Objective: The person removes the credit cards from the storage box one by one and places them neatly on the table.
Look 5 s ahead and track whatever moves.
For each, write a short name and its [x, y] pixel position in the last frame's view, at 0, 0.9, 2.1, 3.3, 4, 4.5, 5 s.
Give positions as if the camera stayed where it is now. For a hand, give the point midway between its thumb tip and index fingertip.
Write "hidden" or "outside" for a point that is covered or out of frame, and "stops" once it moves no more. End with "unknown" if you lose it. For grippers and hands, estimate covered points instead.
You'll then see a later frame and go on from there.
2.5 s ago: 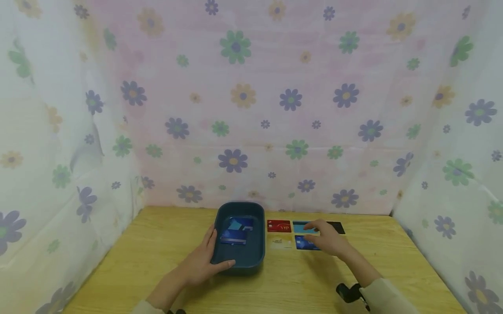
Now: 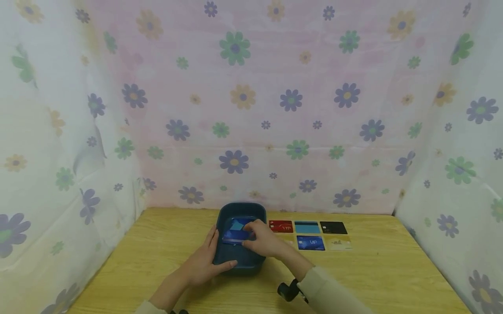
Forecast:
right hand: [238, 237] [235, 237] [237, 239] [235, 227] [235, 223] [236, 223] [243, 225]

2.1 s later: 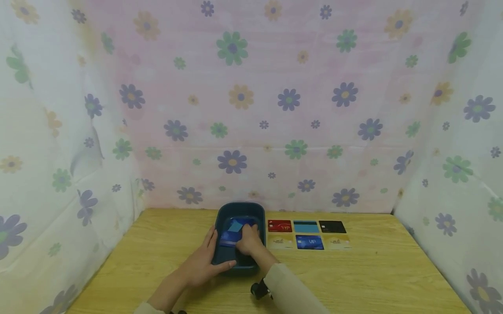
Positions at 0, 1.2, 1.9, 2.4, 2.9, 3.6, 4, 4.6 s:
dark blue credit card: [233, 238] [233, 231] [233, 229] [233, 229] [239, 230] [250, 234] [259, 234] [274, 235]
right hand: [235, 239] [234, 227] [234, 224] [235, 223] [242, 225] [253, 227] [261, 228] [276, 232]

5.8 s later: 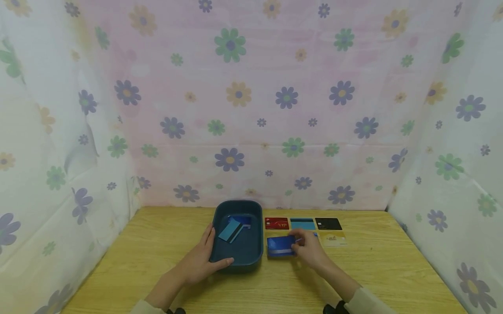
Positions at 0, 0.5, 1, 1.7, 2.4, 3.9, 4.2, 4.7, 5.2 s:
dark blue credit card: [282, 246] [281, 255] stops
right hand: [285, 241] [282, 252] [277, 255] [277, 256] [277, 256] [260, 241] [256, 239] [243, 236] [231, 228]

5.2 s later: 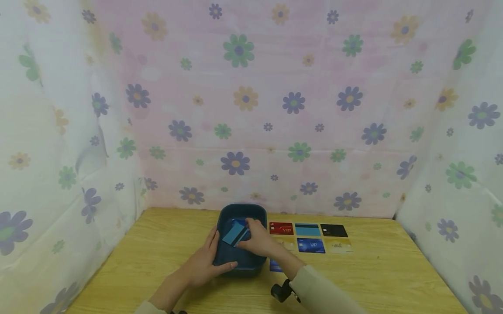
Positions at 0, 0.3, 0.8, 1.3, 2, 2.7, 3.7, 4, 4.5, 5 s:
light blue card with black stripe: [235, 233] [235, 233] [235, 233] [235, 233] [236, 233] [236, 233] [238, 241] [236, 242] [240, 241] [245, 240]

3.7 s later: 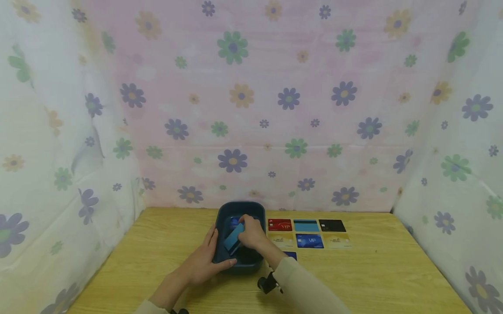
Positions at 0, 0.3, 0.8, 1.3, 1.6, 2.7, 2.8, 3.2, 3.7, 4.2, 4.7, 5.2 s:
light blue card with black stripe: [237, 238] [235, 239] [238, 238] [243, 237] [246, 236] [258, 235] [260, 235] [266, 235] [275, 236] [293, 239] [303, 244] [312, 252]
right hand: [235, 229] [235, 231] [237, 231] [241, 230] [244, 229] [258, 229] [259, 228] [266, 229] [274, 232] [293, 234] [302, 240] [311, 247]

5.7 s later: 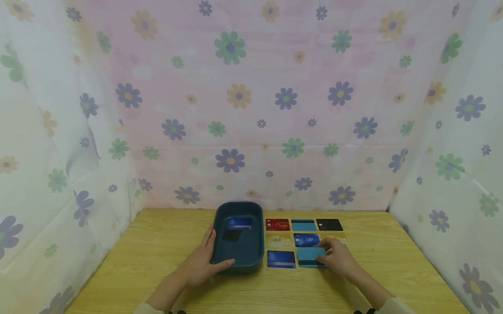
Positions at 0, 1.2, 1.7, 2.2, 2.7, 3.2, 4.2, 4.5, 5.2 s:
right hand: [312, 253] [309, 255] [309, 255] [307, 255] [290, 245] [270, 239] [236, 233] [231, 227] [236, 222]

